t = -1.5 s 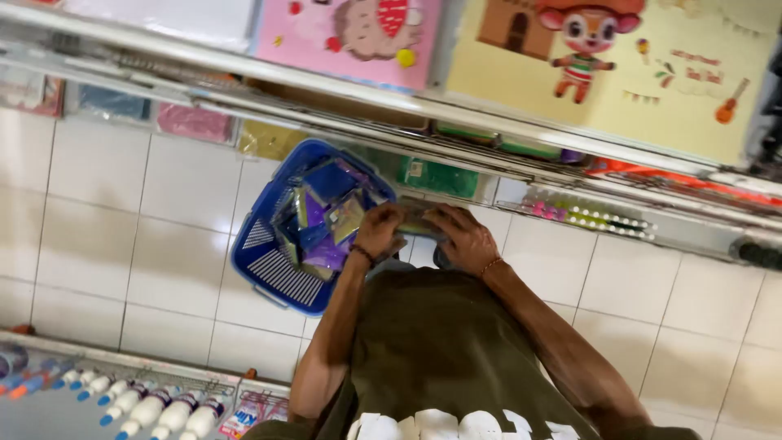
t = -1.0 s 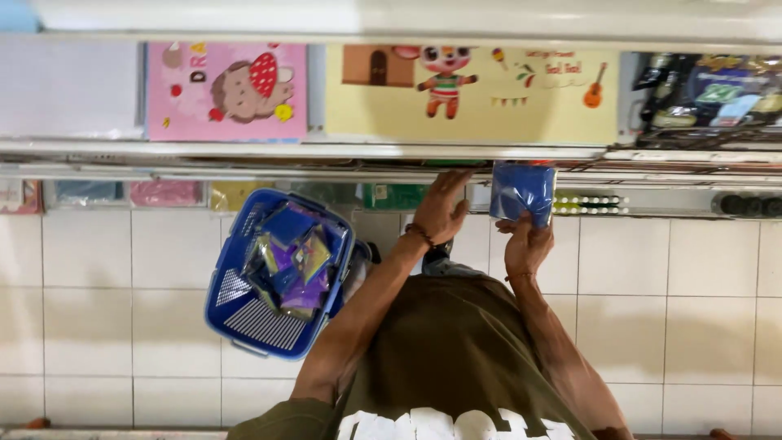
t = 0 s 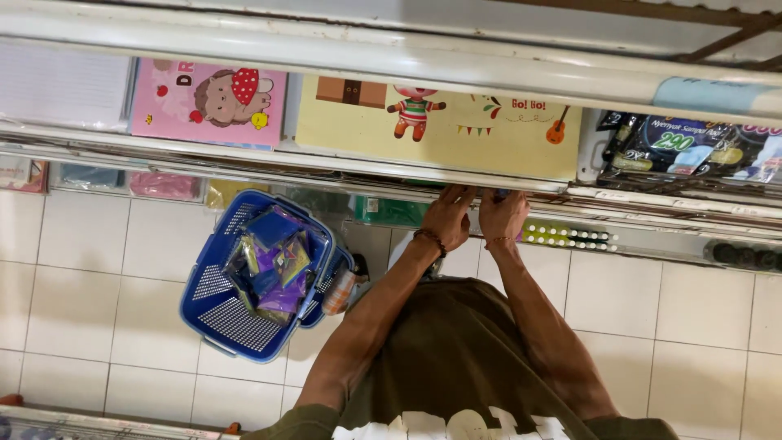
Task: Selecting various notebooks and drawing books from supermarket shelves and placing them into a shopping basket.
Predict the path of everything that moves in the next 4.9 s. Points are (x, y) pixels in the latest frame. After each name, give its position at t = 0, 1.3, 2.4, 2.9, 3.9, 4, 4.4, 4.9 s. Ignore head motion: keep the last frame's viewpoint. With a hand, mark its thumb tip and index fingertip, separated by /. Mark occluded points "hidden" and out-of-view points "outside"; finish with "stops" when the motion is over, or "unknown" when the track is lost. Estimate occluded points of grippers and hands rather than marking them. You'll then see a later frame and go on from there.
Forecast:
purple origami paper packet: hidden hidden hidden hidden (315, 205) (352, 217) (445, 223) (481, 203)
left hand: (462, 218)/(475, 182) (371, 192)/(376, 179) (319, 216)/(310, 191) (321, 225)/(322, 219) (319, 235)/(323, 221) (344, 239)/(350, 226) (430, 243)/(448, 213) (441, 230)/(458, 194)
right hand: (490, 186)/(500, 184) (467, 205)/(484, 182) (391, 256)/(389, 248) (395, 260)/(394, 251) (417, 247)/(416, 227) (399, 249)/(400, 211) (458, 245)/(459, 218) (485, 201)/(485, 202)

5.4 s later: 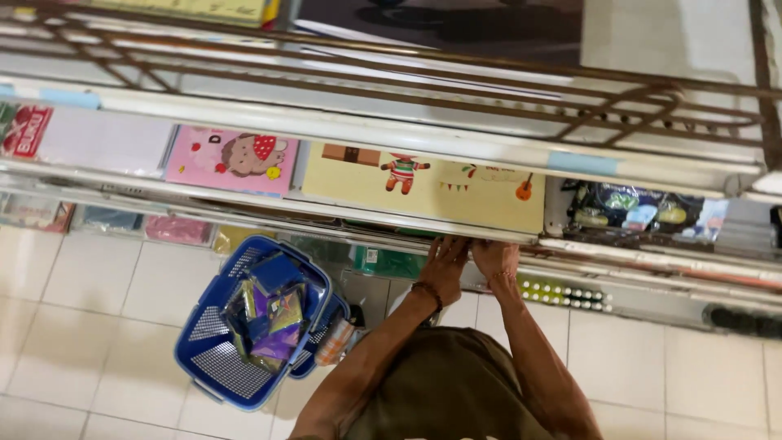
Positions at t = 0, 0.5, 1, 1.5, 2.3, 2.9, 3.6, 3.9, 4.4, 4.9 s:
blue plastic shopping basket: (253, 321) (253, 321) (253, 321) (245, 345) (237, 312) (218, 306) (199, 302) (185, 305) (182, 288) (209, 281)
blue bucket with striped cloth: (330, 339) (330, 339) (330, 339) (333, 333) (338, 325) (322, 311) (306, 293) (294, 294) (294, 289) (313, 289)
purple origami paper packet: (480, 243) (470, 239) (461, 236) (450, 212) (450, 212) (450, 212) (450, 212) (450, 212) (450, 212) hidden
left hand: (453, 280)/(464, 244) (468, 280)/(466, 236) (449, 289)/(456, 264) (335, 322)/(329, 309) (278, 392)/(282, 375) (262, 385)/(261, 373) (244, 374)/(238, 363) (229, 373)/(216, 363) (207, 354)/(204, 348) (213, 291)/(211, 288)
right hand: (479, 235)/(487, 227) (480, 224)/(485, 220) (480, 224)/(484, 209) (461, 279)/(475, 257) (315, 348)/(309, 337) (301, 353)/(298, 343) (302, 347)/(297, 336) (318, 339)/(314, 329) (284, 304)/(280, 297) (251, 264)/(251, 258)

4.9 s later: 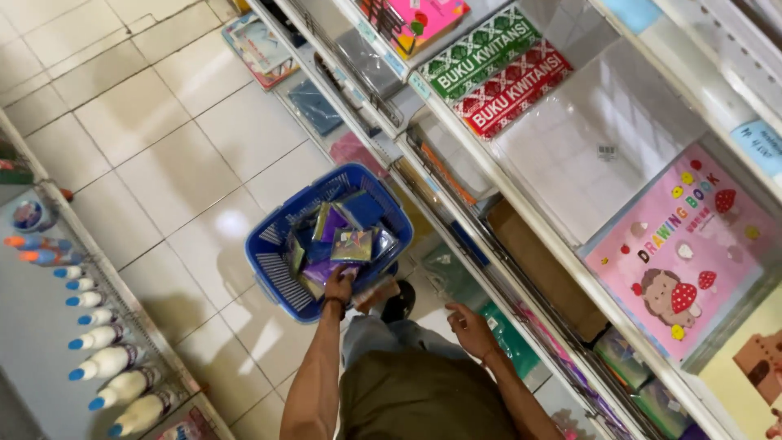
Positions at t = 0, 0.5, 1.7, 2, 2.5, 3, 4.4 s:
olive star-print origami paper packet: (352, 246) (346, 228) (510, 249) (512, 237) (515, 220) (529, 210) (529, 210)
blue star-print origami paper packet: (362, 210) (362, 210) (362, 210) (362, 210) (362, 210) (362, 210) (434, 237)
left hand: (352, 272)/(347, 262) (340, 226)/(350, 231) (471, 254)/(481, 245) (490, 267)/(497, 253) (479, 267)/(482, 255) (403, 242)/(404, 232) (407, 246)/(413, 238)
right hand: (450, 319)/(446, 306) (444, 310)/(443, 297) (522, 268)/(533, 268) (550, 245)/(545, 253) (533, 228)/(540, 233) (551, 238)/(581, 227) (408, 255)/(427, 219)

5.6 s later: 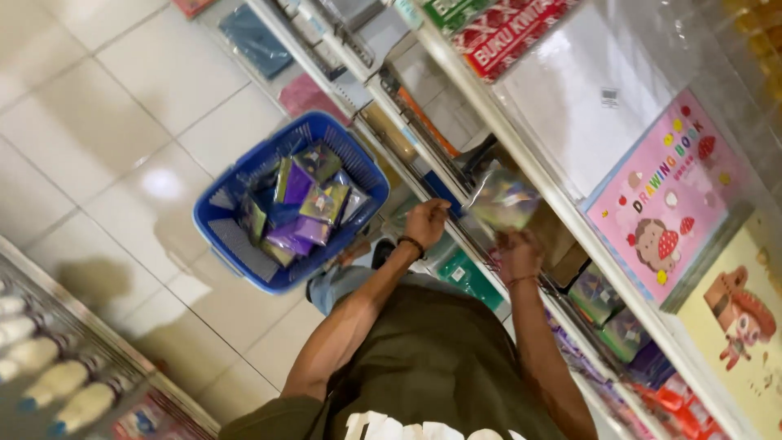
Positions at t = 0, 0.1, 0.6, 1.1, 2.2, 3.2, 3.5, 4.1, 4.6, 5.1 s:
blue star-print origami paper packet: (502, 198) (513, 193) (520, 171) (505, 175) (520, 183) stops
dark olive star-print origami paper packet: (319, 161) (319, 161) (319, 161) (319, 161) (331, 159) (420, 222) (484, 241) hidden hidden (520, 231)
left hand: (442, 210)/(448, 205) (444, 210)/(448, 204) (444, 203)/(444, 194) (435, 211)/(434, 205) (323, 170)/(335, 165) (390, 248)/(389, 233) (448, 255)/(454, 242) (515, 269)/(529, 232) (504, 269)/(518, 234) (412, 235)/(412, 216)
right hand: (511, 227)/(516, 226) (527, 221)/(531, 216) (541, 177)/(533, 184) (529, 177)/(527, 181) (430, 260)/(427, 254) (440, 250)/(451, 234) (489, 257)/(494, 250) (550, 256)/(543, 264) (563, 253)/(559, 255) (528, 245)/(529, 237)

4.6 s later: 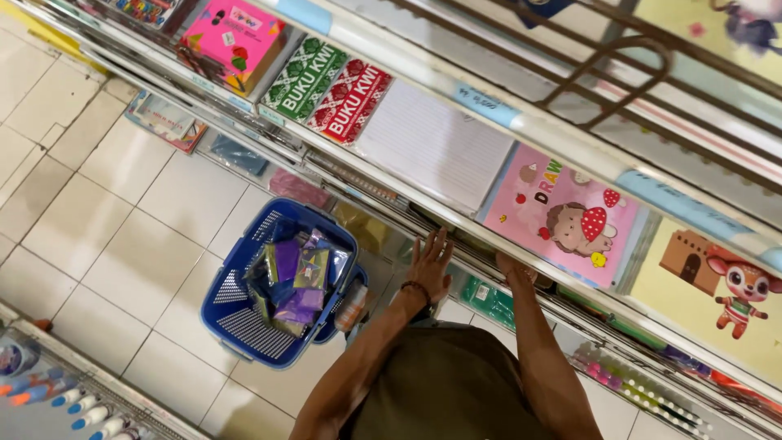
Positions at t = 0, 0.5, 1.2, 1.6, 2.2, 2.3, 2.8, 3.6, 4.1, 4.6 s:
yellow-green star-print origami paper packet: (312, 268) (312, 268) (310, 253) (301, 249) (321, 254) (342, 256) (450, 232) (464, 198) (451, 208) (438, 195)
left hand: (447, 277)/(448, 239) (353, 270)/(348, 252) (327, 267)/(319, 263) (326, 277)/(310, 258) (323, 293)/(331, 272) (336, 306)/(333, 277) (389, 299)/(394, 269) (409, 291)/(405, 273) (409, 292)/(406, 275) (371, 282)/(371, 271)
right hand: (514, 243)/(518, 246) (441, 248)/(443, 240) (325, 300)/(326, 282) (327, 304)/(330, 288) (331, 270)/(340, 257) (346, 259)/(352, 257) (467, 255)/(469, 249) (514, 177)/(507, 170) (520, 179)/(516, 177) (494, 199)/(496, 201)

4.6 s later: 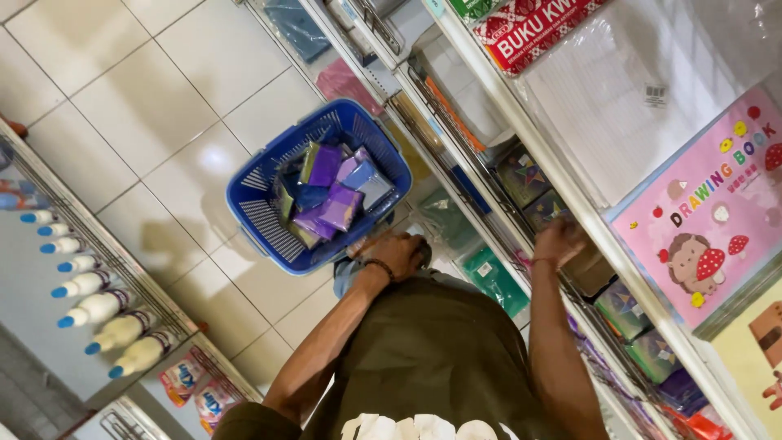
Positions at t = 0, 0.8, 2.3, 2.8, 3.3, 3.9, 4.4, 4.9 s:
green star-print origami paper packet: (341, 207) (344, 194) (544, 238) (576, 248) (583, 228) (591, 232) (594, 235) (597, 240)
left hand: (421, 255)/(421, 243) (379, 227)/(368, 213) (511, 256)/(525, 243) (498, 262)/(504, 246) (478, 252)/(485, 238) (480, 252)/(486, 238) (457, 248)/(460, 235) (437, 247)/(442, 236)
right hand: (562, 215)/(563, 216) (390, 263)/(392, 249) (524, 261)/(521, 256) (599, 237)/(600, 229) (613, 212)/(601, 208) (608, 208)/(608, 209) (596, 215)/(611, 196) (595, 235)/(612, 211)

